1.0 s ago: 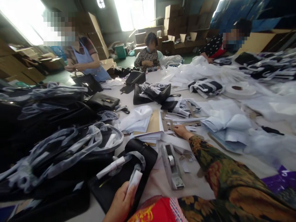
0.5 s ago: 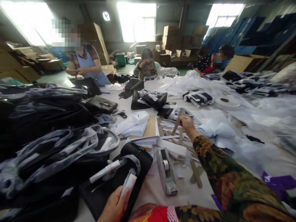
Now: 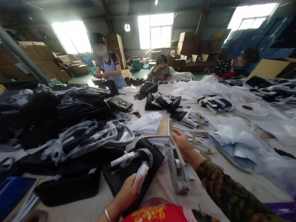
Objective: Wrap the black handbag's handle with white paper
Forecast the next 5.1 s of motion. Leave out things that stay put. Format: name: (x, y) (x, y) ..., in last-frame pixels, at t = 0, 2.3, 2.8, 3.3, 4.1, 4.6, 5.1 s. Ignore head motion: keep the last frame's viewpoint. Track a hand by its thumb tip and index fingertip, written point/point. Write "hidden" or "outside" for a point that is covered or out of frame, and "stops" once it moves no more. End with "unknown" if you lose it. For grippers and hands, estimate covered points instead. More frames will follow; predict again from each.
black handbag: (132, 173) hidden (132, 151) (131, 167) stops
white and brown paper strip: hidden hidden hidden hidden (183, 140) (190, 143) (177, 147)

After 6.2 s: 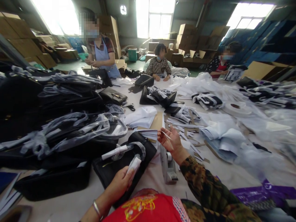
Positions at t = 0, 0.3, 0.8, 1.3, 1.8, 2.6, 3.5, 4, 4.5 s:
white and brown paper strip: (166, 135) (158, 141) (157, 140) (152, 168) (141, 176) (141, 179) (139, 178) (140, 175) (142, 174)
right hand: (166, 127)/(164, 129) (157, 140)/(156, 130) (158, 132)/(152, 137) (146, 158)/(149, 166) (141, 177)/(142, 181) (135, 175)/(136, 175) (133, 175)/(137, 177) (134, 172)/(139, 173) (141, 179)/(137, 173)

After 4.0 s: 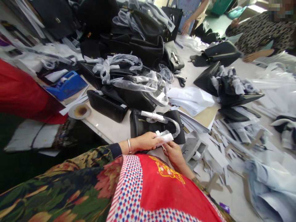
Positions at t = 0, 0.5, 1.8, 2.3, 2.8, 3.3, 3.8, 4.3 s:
white paper handle wrap: (166, 138) (165, 137) (160, 143) (160, 143) (164, 140) stops
left hand: (166, 139)/(158, 147) (164, 138)/(159, 145) (165, 154)/(159, 149) (165, 154)/(158, 149) (166, 145)/(158, 148) (164, 146)/(158, 148) (164, 143)/(157, 150) (163, 143)/(158, 150)
right hand: (162, 142)/(162, 144) (165, 152)/(163, 145) (161, 144)/(159, 147) (161, 144)/(160, 146) (170, 136)/(166, 134) (165, 136)/(164, 140) (164, 139)/(164, 141) (160, 151)/(160, 136)

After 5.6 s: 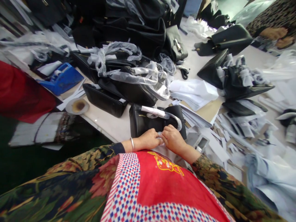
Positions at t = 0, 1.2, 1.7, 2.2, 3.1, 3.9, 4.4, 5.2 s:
black handbag: (157, 120) (157, 121) (157, 123) (158, 127) (160, 122) stops
white paper handle wrap: (160, 137) (161, 138) (160, 138) (160, 139) (163, 140) (163, 138) (164, 137) (166, 137)
left hand: (163, 142)/(160, 144) (162, 144)/(158, 147) (175, 83)/(179, 77) (170, 135)/(165, 136) (164, 144)/(160, 146) (162, 139)/(160, 144) (162, 138)/(161, 142) (162, 137)/(161, 141)

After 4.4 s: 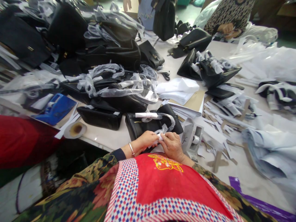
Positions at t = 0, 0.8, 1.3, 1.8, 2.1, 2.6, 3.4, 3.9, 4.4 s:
right hand: (161, 140)/(160, 135) (164, 138)/(165, 141) (161, 135)/(163, 138) (159, 136)/(162, 139) (160, 138)/(163, 140) (158, 134)/(162, 138) (160, 139)/(162, 138) (160, 136)/(162, 138) (160, 135)/(162, 137)

